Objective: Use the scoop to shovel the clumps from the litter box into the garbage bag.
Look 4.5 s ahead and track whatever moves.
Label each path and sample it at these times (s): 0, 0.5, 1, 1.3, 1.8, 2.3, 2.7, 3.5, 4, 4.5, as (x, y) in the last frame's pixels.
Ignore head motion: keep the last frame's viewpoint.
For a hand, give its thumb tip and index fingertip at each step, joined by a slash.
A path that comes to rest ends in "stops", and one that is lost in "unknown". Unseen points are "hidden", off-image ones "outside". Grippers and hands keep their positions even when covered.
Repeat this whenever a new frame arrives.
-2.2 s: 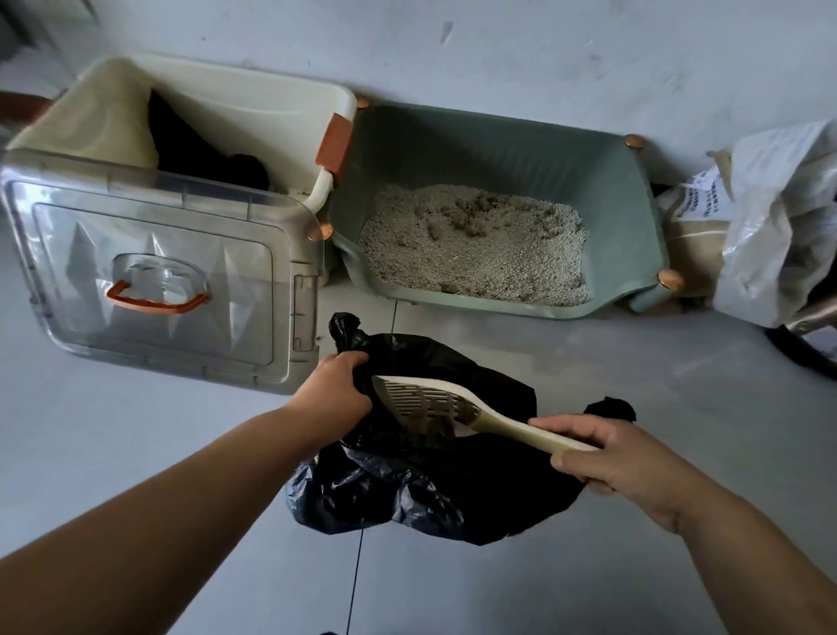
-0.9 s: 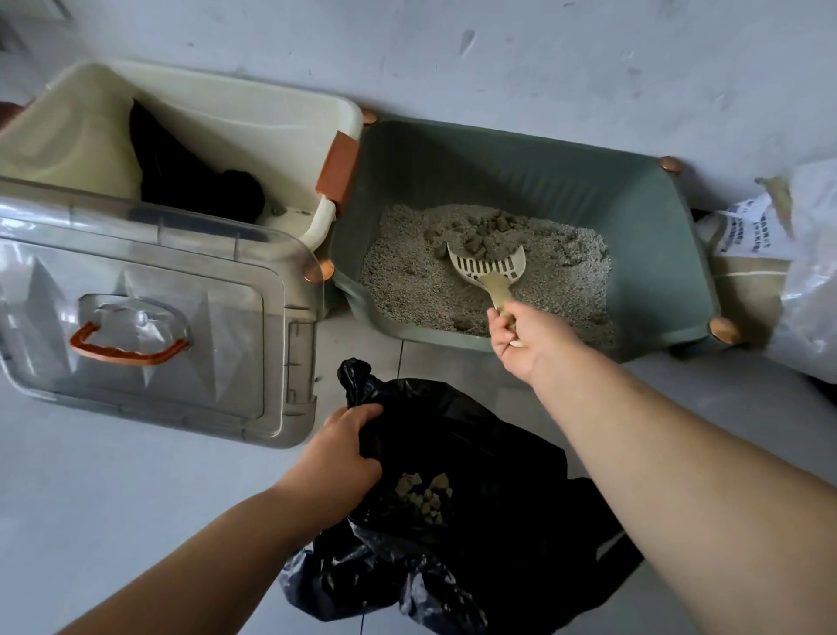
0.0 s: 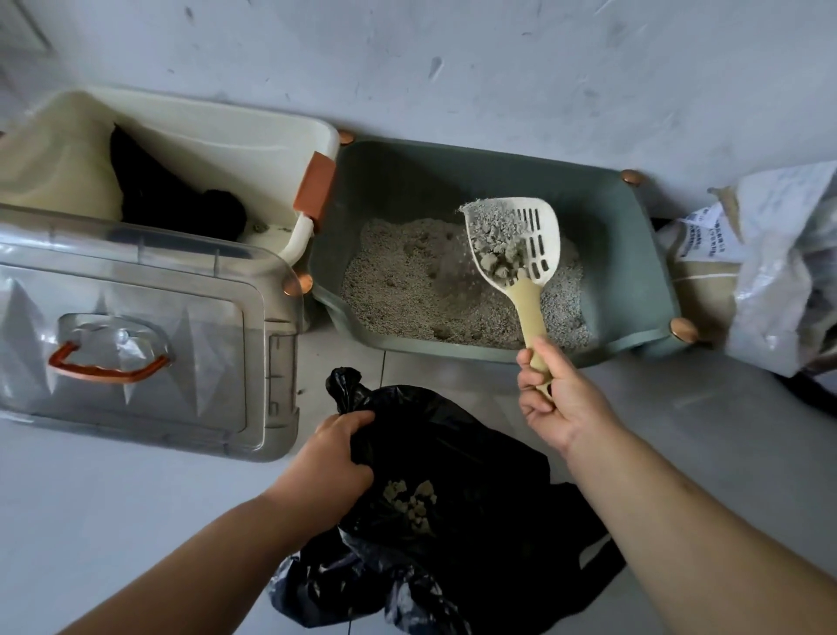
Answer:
cream slotted litter scoop: (523, 284) (523, 310) (531, 323) (538, 338) (474, 428) (466, 461) (518, 370) (537, 291) (542, 278) (537, 280)
left hand: (362, 467)/(374, 404) (364, 472)/(375, 406) (366, 478)/(375, 410) (367, 477)/(375, 409) (355, 482)/(361, 429) (347, 467)/(343, 407) (359, 472)/(353, 405) (368, 469)/(370, 401) stops
right hand: (528, 340)/(529, 340) (541, 355)/(543, 362) (552, 375)/(550, 377) (560, 387)/(559, 392) (543, 481)/(525, 458) (550, 508)/(524, 469) (570, 423)/(566, 424) (539, 316)/(536, 316) (544, 313)/(545, 312) (545, 329)/(546, 325)

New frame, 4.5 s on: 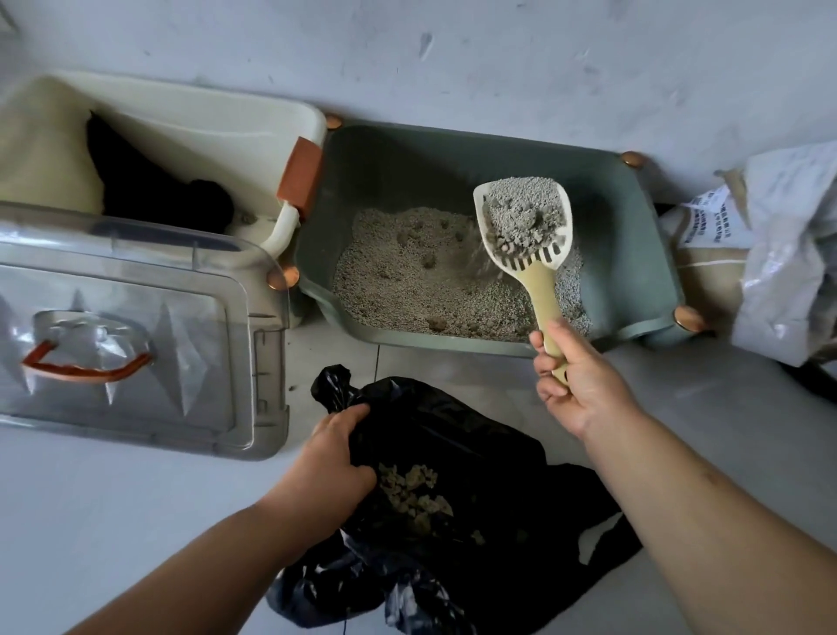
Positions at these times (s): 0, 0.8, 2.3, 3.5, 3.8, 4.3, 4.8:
cream slotted litter scoop: (535, 270) (531, 288) (479, 472) (459, 322) (424, 291) (410, 259) (437, 255)
left hand: (365, 468)/(368, 395) (358, 471)/(358, 395) (356, 471)/(345, 408) (348, 464)/(344, 394) (337, 468)/(333, 398) stops
right hand: (544, 321)/(545, 316) (551, 343)/(548, 343) (555, 514)/(533, 484) (495, 342)/(478, 336) (435, 321)/(427, 318) (417, 291)/(416, 293) (447, 295)/(446, 296)

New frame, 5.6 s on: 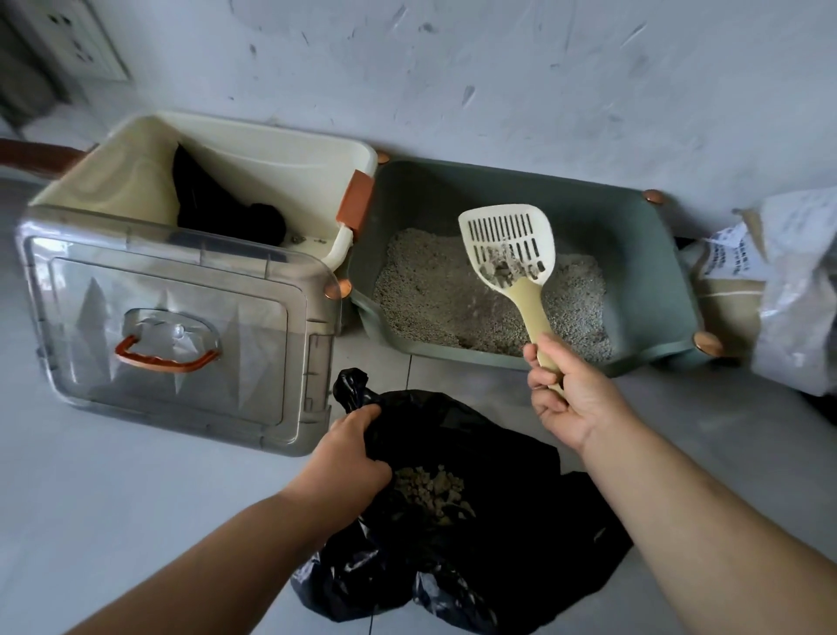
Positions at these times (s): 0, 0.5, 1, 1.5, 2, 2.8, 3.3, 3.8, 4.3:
cream slotted litter scoop: (522, 288) (524, 321) (527, 347) (509, 453) (500, 471) (612, 327) (582, 328) (563, 320) (522, 330)
left hand: (379, 467)/(378, 401) (382, 468)/(378, 402) (380, 469)/(374, 403) (371, 468)/(373, 416) (377, 464)/(371, 402) (419, 467)/(417, 399) (428, 465)/(427, 399) (421, 462)/(419, 396) (416, 461)/(415, 396)
right hand: (534, 339)/(538, 336) (545, 370)/(545, 366) (564, 407)/(563, 403) (583, 515)/(561, 476) (586, 536)/(562, 494) (651, 346)/(652, 345) (622, 330)/(631, 337) (610, 313)/(605, 327) (568, 339)/(562, 344)

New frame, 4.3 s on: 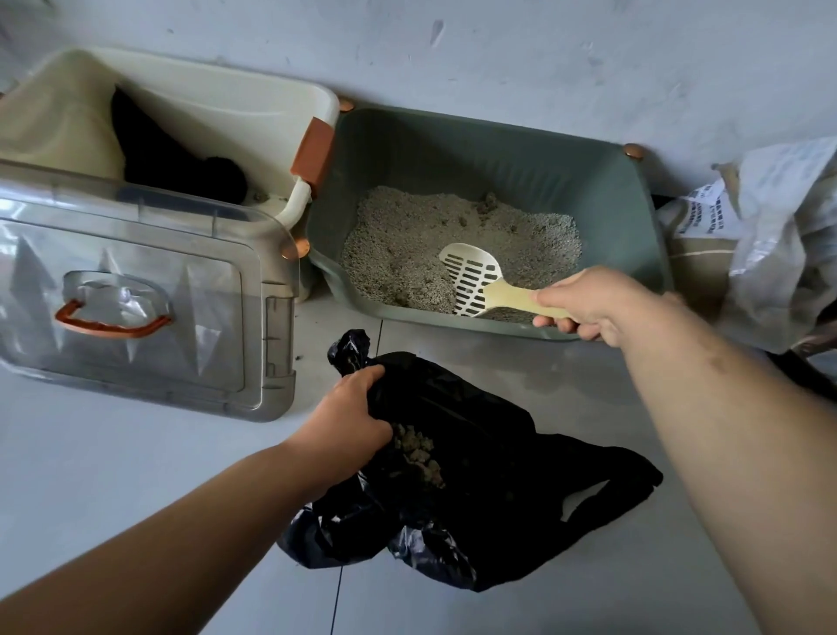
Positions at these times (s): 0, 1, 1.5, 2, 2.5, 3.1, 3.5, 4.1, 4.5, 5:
cream slotted litter scoop: (494, 292) (438, 282) (461, 281) (494, 268) (508, 278) (513, 293) (511, 304) (486, 331) (460, 426) (485, 360)
left hand: (381, 424)/(382, 360) (361, 415)/(359, 354) (346, 425)/(345, 360) (343, 431)/(342, 366) (343, 434)/(346, 369) (349, 432)/(348, 365) (352, 434)/(349, 365) (348, 431)/(342, 365) (337, 427)/(326, 368) (337, 426)/(329, 363)
right hand: (540, 300)/(534, 305) (482, 315)/(478, 321) (495, 316)/(489, 321) (524, 312)/(517, 320) (535, 319)/(527, 328) (541, 338)/(534, 346) (539, 347)/(531, 358) (527, 379)/(522, 390) (532, 448)/(517, 431) (559, 404)/(544, 376)

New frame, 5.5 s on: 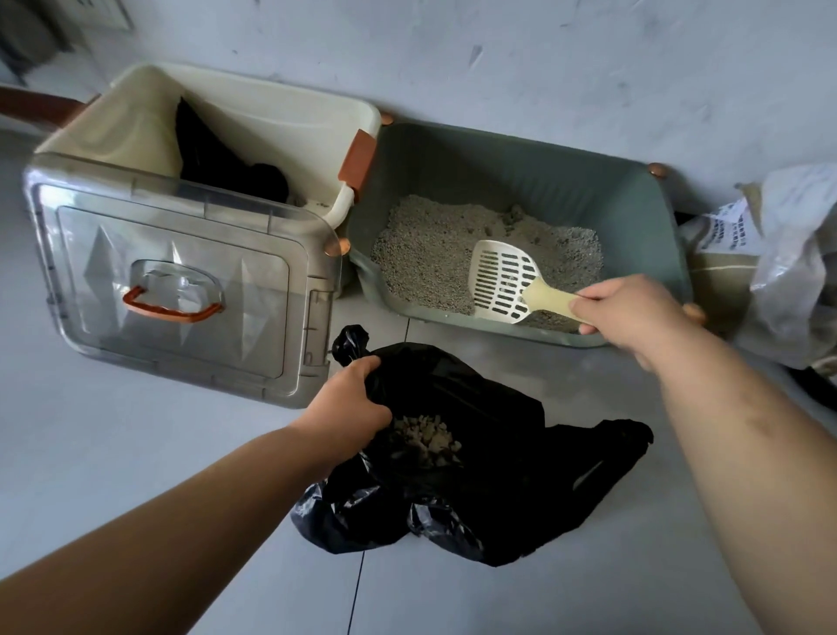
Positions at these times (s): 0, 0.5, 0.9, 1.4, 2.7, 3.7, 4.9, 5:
cream slotted litter scoop: (534, 293) (461, 295) (423, 277) (420, 247) (500, 267) (503, 281) (489, 415) (491, 394)
left hand: (383, 408)/(378, 350) (379, 405)/(375, 348) (369, 406)/(368, 352) (358, 408)/(357, 355) (378, 414)/(376, 353) (377, 411)/(374, 353) (364, 407)/(355, 350) (366, 407)/(359, 349)
right hand: (573, 301)/(566, 308) (493, 307)/(495, 316) (436, 296)/(432, 302) (424, 268)/(417, 275) (514, 305)/(510, 313) (521, 320)/(516, 323) (548, 454)/(540, 424) (548, 445)/(543, 413)

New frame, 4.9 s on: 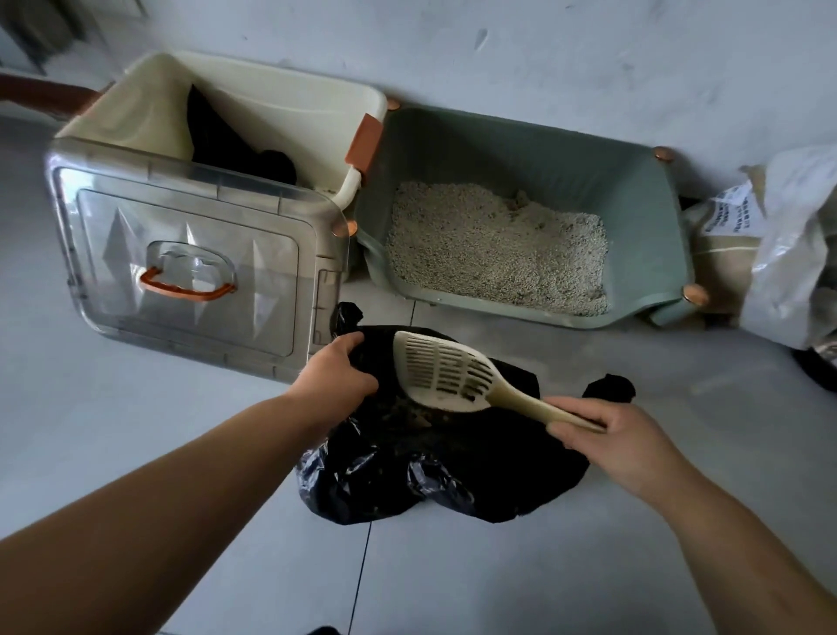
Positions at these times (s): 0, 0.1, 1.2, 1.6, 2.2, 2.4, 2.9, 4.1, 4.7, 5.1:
cream slotted litter scoop: (492, 390) (493, 370) (538, 258) (518, 237) (520, 241) (522, 249) (559, 285) (569, 279) (571, 249) (570, 251)
left hand: (371, 382)/(362, 329) (373, 382)/(366, 328) (384, 385)/(379, 328) (388, 387)/(388, 333) stops
right hand: (548, 427)/(540, 398) (548, 418)/(544, 387) (556, 286)/(544, 276) (518, 259)/(511, 260) (530, 277)/(527, 278) (535, 285)/(530, 287) (555, 305)/(550, 301) (565, 312)/(557, 311) (566, 280)/(562, 278) (571, 291)/(571, 289)

